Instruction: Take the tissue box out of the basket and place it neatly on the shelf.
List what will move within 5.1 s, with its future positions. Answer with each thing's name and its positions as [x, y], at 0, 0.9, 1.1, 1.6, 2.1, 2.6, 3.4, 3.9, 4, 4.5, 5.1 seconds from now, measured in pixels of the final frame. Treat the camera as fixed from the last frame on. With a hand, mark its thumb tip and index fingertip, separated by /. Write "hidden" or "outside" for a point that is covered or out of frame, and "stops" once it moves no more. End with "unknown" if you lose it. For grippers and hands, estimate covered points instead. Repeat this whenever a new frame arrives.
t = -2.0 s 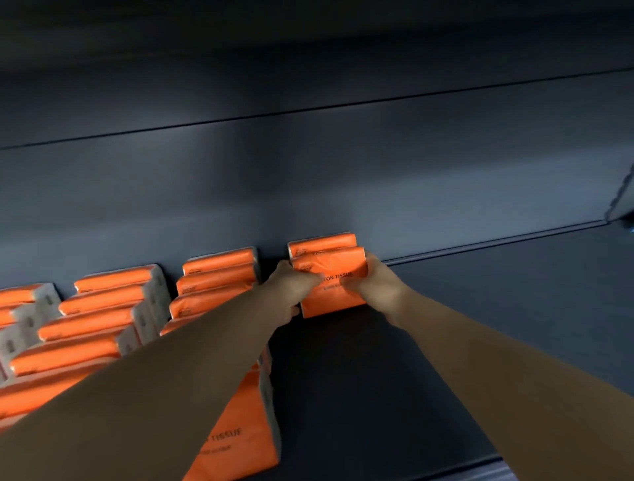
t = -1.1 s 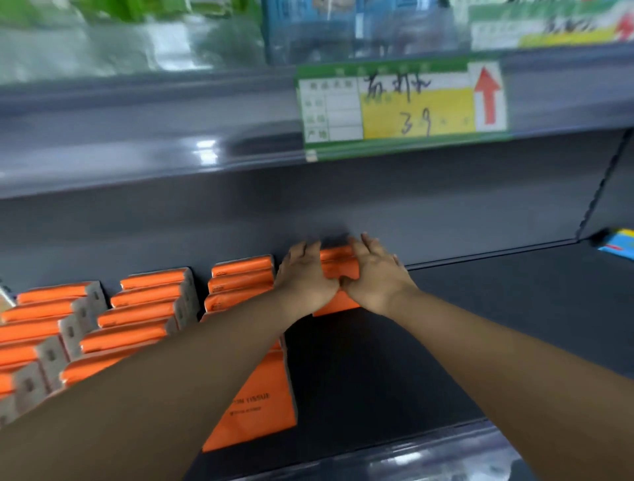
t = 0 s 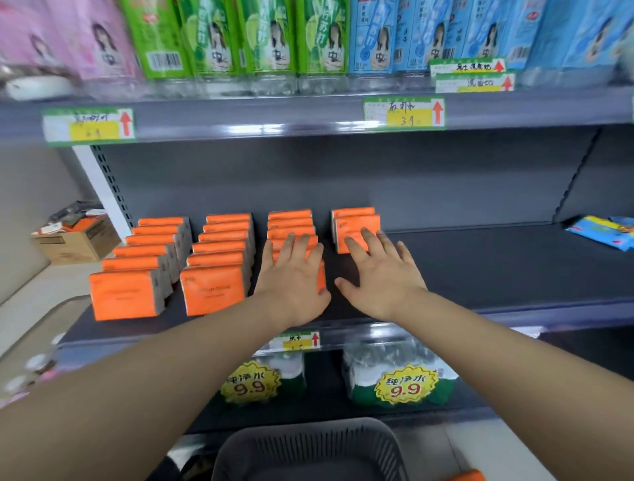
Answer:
orange cotton tissue pack: hidden outside outside outside outside outside outside outside outside outside [268, 470]
left hand: [328, 285]/[320, 238] [297, 404]/[286, 344] [291, 431]/[281, 369] outside/[280, 420] outside/[275, 455] outside outside unknown
right hand: [336, 275]/[348, 231] [302, 406]/[312, 341] [302, 438]/[309, 371] outside/[310, 432] outside/[323, 465] outside outside outside outside outside outside/[349, 474]

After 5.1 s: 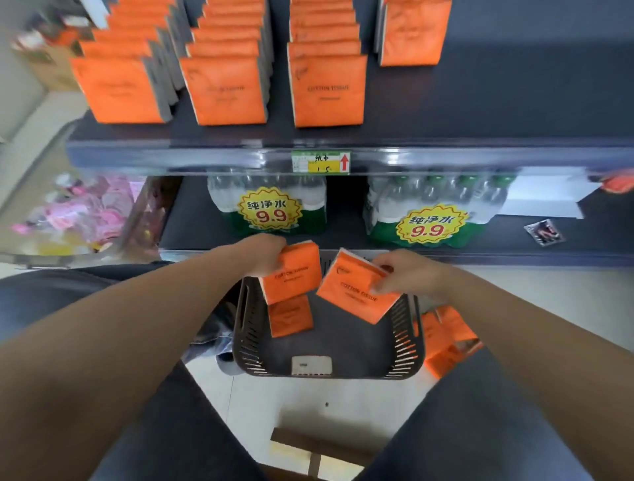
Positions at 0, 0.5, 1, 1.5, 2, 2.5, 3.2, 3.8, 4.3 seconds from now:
orange cotton tissue pack: [291, 273] [307, 228] [310, 193] [352, 112] [397, 69] [418, 18] [445, 4] [428, 17] [424, 21]
orange cotton tissue pack: [358, 287] [342, 264] [373, 203] [422, 132] [464, 74] [463, 51] [438, 46] [426, 55] [421, 60]
left hand: [280, 261]/[280, 254] [322, 215]/[319, 214] [348, 159]/[346, 169] [396, 26]/[384, 89] [446, 52]/[425, 49] [453, 22]/[445, 25] [440, 8]/[413, 24] [415, 35]/[406, 21] [413, 43]/[395, 39]
right hand: [371, 292]/[366, 281] [355, 258]/[350, 247] [386, 187]/[382, 175] [430, 111]/[430, 85] [482, 31]/[486, 18] [477, 40]/[466, 33] [444, 42]/[448, 28] [430, 50]/[438, 26] [424, 51]/[433, 39]

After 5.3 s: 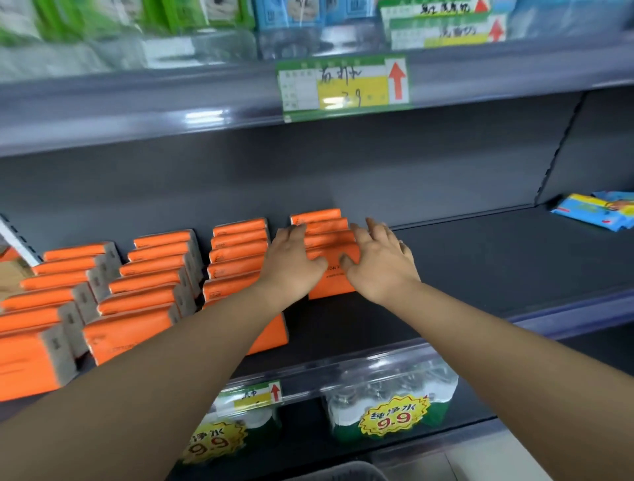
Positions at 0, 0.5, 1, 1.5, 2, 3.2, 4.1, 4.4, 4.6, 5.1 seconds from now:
left hand: [322, 257]/[306, 223] [283, 316]/[268, 261] [228, 463]/[212, 380] outside outside outside outside outside outside outside/[254, 479]
right hand: [341, 252]/[353, 218] [310, 303]/[325, 248] [245, 448]/[257, 363] outside outside outside outside outside outside outside

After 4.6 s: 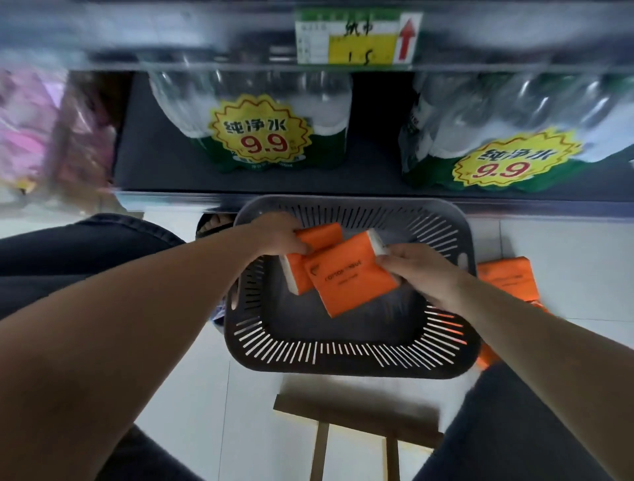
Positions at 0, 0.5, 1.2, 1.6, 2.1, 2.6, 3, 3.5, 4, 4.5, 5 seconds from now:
orange cotton tissue pack: [307, 255] [336, 196] [484, 67] outside outside outside outside outside stops
orange cotton tissue pack: [352, 273] [421, 212] outside hidden outside outside outside outside outside stops
left hand: [310, 250]/[298, 243] [337, 170]/[336, 172] unknown
right hand: [372, 258]/[374, 271] [461, 195]/[443, 202] outside unknown

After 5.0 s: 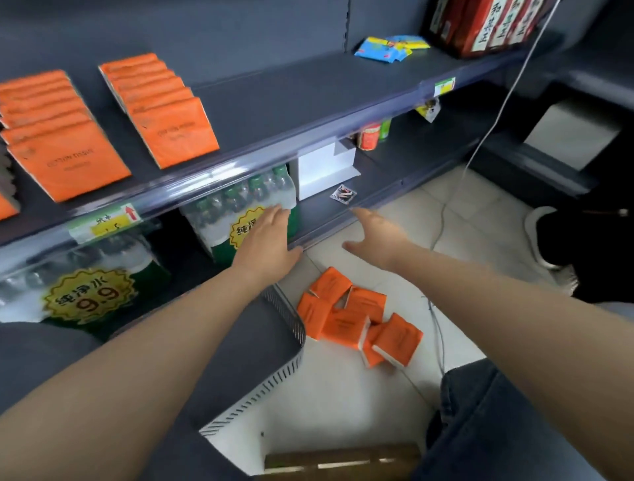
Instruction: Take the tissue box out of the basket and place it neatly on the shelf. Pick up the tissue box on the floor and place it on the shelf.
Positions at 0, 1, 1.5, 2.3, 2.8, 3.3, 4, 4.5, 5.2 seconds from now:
orange cotton tissue pack: [313, 313] [316, 314] [313, 324] [318, 306] [310, 261] [301, 195] [240, 141] [241, 65] [249, 23]
orange cotton tissue pack: [345, 328] [344, 340] [345, 347] [352, 334] [359, 294] [333, 232] [297, 162] [287, 107] [255, 71]
left hand: [302, 244]/[285, 204] [319, 300]/[305, 292] [321, 310]/[308, 303] [321, 290]/[315, 289] [316, 241]/[309, 241] [329, 185]/[317, 190] [292, 92]/[288, 103] [254, 60]/[265, 81] [251, 41]/[234, 52]
right hand: [343, 242]/[353, 205] [356, 309]/[363, 311] [359, 317]/[362, 318] [361, 305]/[371, 308] [364, 268]/[371, 266] [354, 196]/[350, 197] [322, 104]/[320, 114] [313, 59]/[309, 70] [264, 50]/[255, 37]

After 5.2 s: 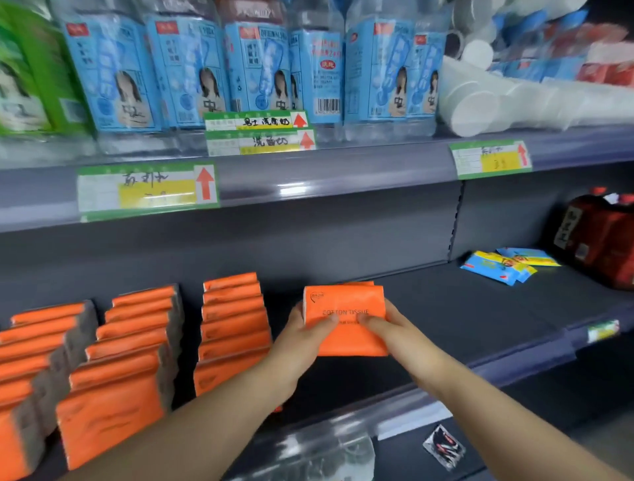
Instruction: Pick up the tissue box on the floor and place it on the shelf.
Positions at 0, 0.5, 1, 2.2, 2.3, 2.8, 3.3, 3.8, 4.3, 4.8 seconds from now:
orange cotton tissue pack: [347, 284] [317, 267] [308, 267] [305, 267] [305, 267] [305, 267] [305, 267] [305, 267] hidden hidden
orange cotton tissue pack: [346, 320] [323, 295] [314, 292] [314, 293] [308, 291] [308, 291] [308, 291] [308, 291] hidden hidden
left hand: [344, 314]/[325, 301] [324, 289]/[305, 284] [311, 286]/[295, 279] [310, 266]/[287, 272] [310, 262]/[286, 267] [358, 275]/[338, 250] [469, 378]/[452, 327] outside/[521, 477] outside outside
right hand: [359, 314]/[351, 299] [328, 292]/[328, 275] [325, 291]/[323, 273] [326, 272]/[340, 265] [330, 267]/[343, 259] [368, 283]/[382, 260] [476, 378]/[492, 341] outside outside outside

